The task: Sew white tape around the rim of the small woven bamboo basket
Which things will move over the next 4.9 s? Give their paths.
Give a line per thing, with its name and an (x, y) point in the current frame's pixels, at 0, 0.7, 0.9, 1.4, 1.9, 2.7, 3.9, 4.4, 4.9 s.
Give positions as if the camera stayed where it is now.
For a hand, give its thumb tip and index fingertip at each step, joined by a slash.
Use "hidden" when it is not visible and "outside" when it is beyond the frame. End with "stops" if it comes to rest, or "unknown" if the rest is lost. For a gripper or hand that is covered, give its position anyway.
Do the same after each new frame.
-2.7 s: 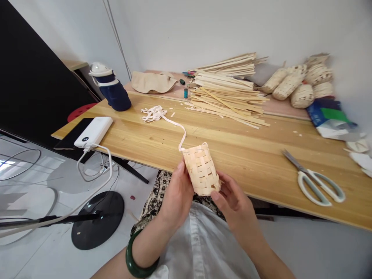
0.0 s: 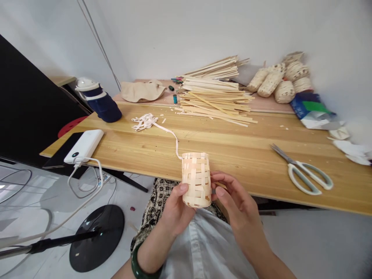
small woven bamboo basket: (196, 179) (196, 182) (197, 184) (196, 182) (197, 185) (197, 184) (199, 185) (190, 179) (188, 178)
left hand: (189, 182)/(205, 171) (187, 182)/(207, 180) (188, 184)/(209, 179) (187, 183)/(207, 182) (189, 187)/(206, 179) (191, 186)/(209, 179) (190, 184)/(210, 183) (179, 175)/(202, 169) (175, 173)/(202, 168)
right hand: (218, 188)/(213, 180) (209, 196)/(210, 176) (209, 198)/(211, 180) (211, 198)/(208, 185) (211, 198)/(208, 190) (210, 199)/(210, 181) (214, 193)/(214, 177) (215, 193)/(214, 179) (208, 202)/(202, 186)

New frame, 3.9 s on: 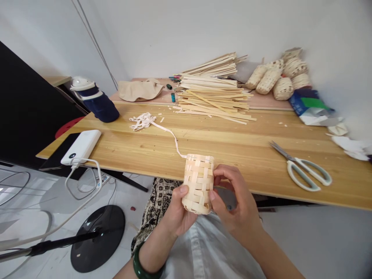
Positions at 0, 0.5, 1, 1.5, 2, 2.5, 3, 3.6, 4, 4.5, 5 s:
small woven bamboo basket: (198, 184) (189, 179) (187, 177) (188, 178) (191, 178) (202, 183) (210, 172) (218, 161) (207, 131) (211, 124) (207, 122)
left hand: (188, 183)/(209, 182) (178, 174)/(201, 168) (174, 173)/(201, 167) (175, 173)/(201, 170) (178, 173)/(202, 169) (194, 182)/(209, 179) (222, 189)/(201, 152) (187, 141)/(193, 137) (190, 121)/(191, 122) (206, 108)/(210, 116) (206, 113)/(208, 112)
right hand: (213, 192)/(213, 176) (214, 191)/(213, 178) (207, 201)/(201, 185) (208, 202)/(202, 187) (208, 203)/(202, 192) (219, 184)/(218, 167) (218, 168)/(211, 155) (227, 145)/(210, 147) (214, 120)/(200, 122) (214, 113)/(201, 118) (215, 112)/(205, 114)

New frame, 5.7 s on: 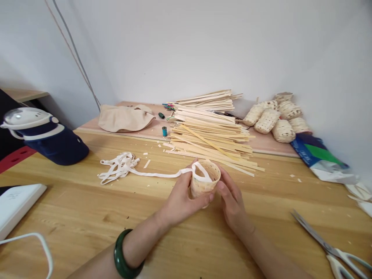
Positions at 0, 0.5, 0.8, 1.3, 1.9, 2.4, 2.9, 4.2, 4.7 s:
small woven bamboo basket: (205, 181) (204, 185) (205, 198) (217, 200) (211, 210) (150, 256) (153, 220) (162, 219) (162, 219)
long white fabric tape: (123, 166) (123, 166) (124, 165) (157, 160) (125, 166) stops
sewing needle with fine thread: hidden hidden hidden hidden hidden hidden hidden (253, 159) (280, 167)
left hand: (213, 193)/(205, 172) (209, 190)/(203, 159) (200, 156)/(208, 157) (155, 142)/(161, 139) (185, 190)/(197, 180) (143, 223)/(143, 234) (149, 224)/(155, 227) unknown
right hand: (216, 180)/(211, 164) (210, 183)/(206, 168) (213, 183)/(200, 171) (232, 175)/(200, 179) (221, 180)/(194, 192) (205, 184)/(197, 185) (184, 182)/(184, 187) (259, 162)/(252, 160) (280, 170)/(282, 168)

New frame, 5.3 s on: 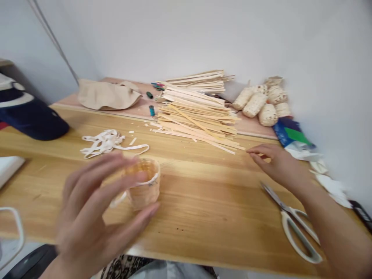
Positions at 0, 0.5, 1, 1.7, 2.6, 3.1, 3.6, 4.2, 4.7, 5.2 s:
small woven bamboo basket: (144, 184) (122, 185) (115, 171) (110, 171) (117, 173) stops
sewing needle with fine thread: (247, 152) (166, 160) (161, 163) (160, 162) (153, 159) (155, 174) (138, 163) (142, 176) (106, 178) (87, 190)
left hand: (143, 194)/(144, 174) (118, 184)/(115, 183) (123, 173)/(123, 171) (107, 174)/(106, 152) (142, 180)/(152, 160) (152, 175)/(155, 178) (136, 163)/(137, 165) (132, 175)/(131, 173) (106, 176)/(102, 178) unknown
right hand: (251, 154)/(245, 154) (169, 159)/(170, 164) (168, 163)/(166, 164) (165, 162)/(165, 165) (164, 164)/(161, 165) (164, 163)/(164, 156) (183, 153)/(178, 150) (167, 205)/(158, 208) (238, 203)/(228, 201) (254, 182)/(249, 183)

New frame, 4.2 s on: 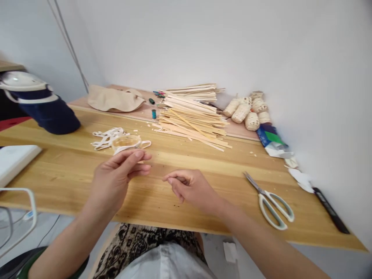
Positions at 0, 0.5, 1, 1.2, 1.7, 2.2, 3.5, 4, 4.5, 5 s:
sewing needle with fine thread: (150, 156) (124, 156) (98, 174) (101, 176) (110, 192) (73, 187) (186, 179) (183, 183) (168, 175) (169, 175)
left hand: (145, 151)/(142, 152) (122, 156)/(119, 156) unknown
right hand: (168, 180)/(161, 184) (224, 183)/(217, 185) (238, 170)/(235, 172) (235, 161)/(229, 162) (124, 207)/(120, 214) (214, 169)/(212, 174) (190, 172)/(187, 183) (185, 183)/(183, 185) (201, 164)/(196, 159) (201, 164)/(200, 166)

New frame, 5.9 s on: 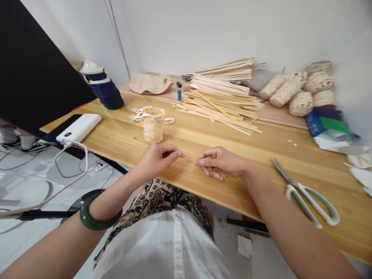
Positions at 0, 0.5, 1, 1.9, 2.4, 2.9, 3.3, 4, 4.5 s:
sewing needle with fine thread: (189, 159) (198, 160) (201, 160) (200, 153) (203, 153) stops
left hand: (184, 154)/(184, 160) (194, 156)/(206, 144) (199, 160)/(202, 160) (203, 154)/(203, 159) (203, 155)/(204, 161) (205, 157)/(205, 162) (201, 154)/(203, 160) (198, 152)/(202, 162) (204, 156)/(202, 163)
right hand: (197, 162)/(198, 167) (198, 164)/(202, 167) (206, 153)/(202, 169) (204, 154)/(198, 144) (204, 149)/(206, 152) (203, 151)/(206, 153) (204, 151)/(208, 153) stops

